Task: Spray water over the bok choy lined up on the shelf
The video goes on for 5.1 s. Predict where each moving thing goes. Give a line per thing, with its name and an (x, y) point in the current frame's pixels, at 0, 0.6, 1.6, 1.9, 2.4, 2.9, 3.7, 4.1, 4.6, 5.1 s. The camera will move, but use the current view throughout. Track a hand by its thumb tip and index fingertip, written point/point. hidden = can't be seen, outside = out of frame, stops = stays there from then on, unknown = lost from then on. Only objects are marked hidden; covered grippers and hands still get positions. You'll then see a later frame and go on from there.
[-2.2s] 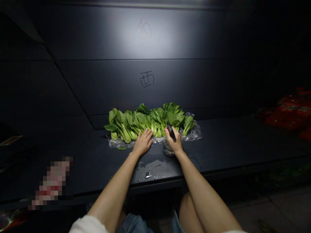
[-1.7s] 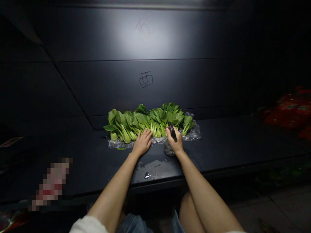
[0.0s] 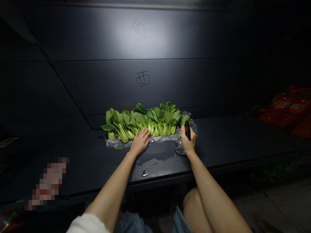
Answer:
clear spray bottle with black trigger head: (183, 140) (178, 141) (167, 144) (165, 144) (163, 146) (157, 147) (147, 150) (145, 150) (142, 152) (140, 154)
left hand: (149, 139)/(151, 132) (149, 139)/(151, 132) (141, 141)/(142, 133) (140, 141)/(141, 133) (140, 141)/(140, 133) (127, 140)/(127, 131) (124, 140)/(122, 132) (122, 141)/(120, 133) (118, 141)/(116, 134) (118, 142)/(116, 136)
right hand: (183, 127)/(181, 129) (176, 128)/(175, 131) (162, 131)/(162, 135) (160, 131)/(159, 134) (157, 132)/(157, 135) (149, 135)/(149, 137) (137, 138)/(138, 141) (135, 140)/(137, 143) (131, 142)/(132, 144) (129, 144)/(130, 146)

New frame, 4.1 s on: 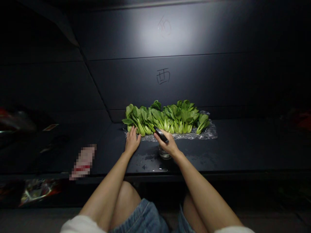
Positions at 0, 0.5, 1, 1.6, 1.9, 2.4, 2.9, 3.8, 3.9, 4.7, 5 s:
clear spray bottle with black trigger head: (164, 145) (160, 146) (158, 148) (154, 147) (154, 145) (154, 143) (151, 140) (147, 140) (145, 141) (146, 143) (151, 142)
left hand: (140, 134)/(137, 127) (136, 134)/(134, 128) (136, 135)/(134, 129) (135, 135)/(133, 130) (135, 135)/(133, 129) (135, 135)/(133, 130) (136, 135)/(134, 130) (136, 135)/(134, 130) (133, 135)/(133, 129) (129, 136)/(130, 130) (129, 136)/(130, 130)
right hand: (154, 134)/(155, 137) (151, 136)/(151, 138) (149, 137)/(150, 139) (147, 135)/(148, 139) (148, 133)/(148, 134) (148, 132)/(148, 133) (146, 129)/(146, 130) (139, 129)/(140, 131) (136, 131)/(137, 133) (137, 133)/(138, 135) (144, 131)/(145, 134)

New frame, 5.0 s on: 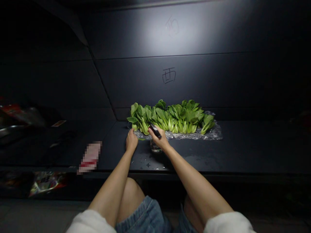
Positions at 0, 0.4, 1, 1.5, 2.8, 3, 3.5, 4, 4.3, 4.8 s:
clear spray bottle with black trigger head: (155, 140) (163, 139) (168, 138) (167, 138) (179, 140) (180, 140) (181, 139) (183, 140) (185, 140) (187, 140)
left hand: (133, 134)/(134, 128) (134, 134)/(135, 128) (135, 134)/(135, 129) (135, 134)/(135, 129) (135, 134)/(136, 129) (136, 134)/(136, 129) (138, 134)/(137, 129) (151, 132)/(147, 124) (155, 135)/(152, 127) (155, 135)/(153, 127)
right hand: (149, 129)/(150, 133) (159, 127)/(158, 130) (163, 129)/(164, 126) (162, 131)/(163, 126) (176, 128)/(176, 128) (178, 128)/(177, 128) (179, 128)/(178, 128) (181, 128)/(180, 129) (183, 128)/(182, 129) (186, 128)/(185, 129)

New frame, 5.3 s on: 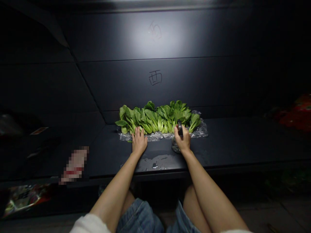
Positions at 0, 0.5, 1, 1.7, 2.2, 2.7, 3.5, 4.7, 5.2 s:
clear spray bottle with black trigger head: (178, 139) (180, 139) (183, 140) (183, 140) (180, 139) (175, 141) (171, 141) (167, 142) (161, 142)
right hand: (176, 128)/(175, 128) (178, 127)/(178, 128) (181, 127)/(181, 127) (182, 127)/(181, 127) (177, 128)/(176, 128) (170, 129)/(169, 129) (165, 130)/(165, 130) (160, 131)/(160, 130) (153, 132)/(153, 132)

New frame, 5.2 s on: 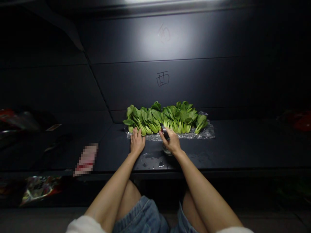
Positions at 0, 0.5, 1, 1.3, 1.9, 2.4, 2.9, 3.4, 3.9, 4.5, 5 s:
clear spray bottle with black trigger head: (167, 142) (165, 142) (164, 143) (162, 143) (161, 142) (156, 142) (149, 143) (147, 144) (145, 144) stops
left hand: (143, 136)/(141, 129) (143, 137)/(140, 130) (143, 138)/(141, 130) (143, 138)/(141, 131) (144, 138)/(142, 130) (140, 137)/(139, 130) (136, 138)/(135, 131) (132, 138)/(132, 131) stops
right hand: (160, 132)/(160, 131) (158, 132)/(158, 132) (158, 132)/(158, 132) (155, 133)/(155, 134) (153, 133)/(154, 134) (149, 132)/(149, 133) (142, 133)/(143, 132) (139, 134)/(141, 133) (136, 135)/(137, 133) stops

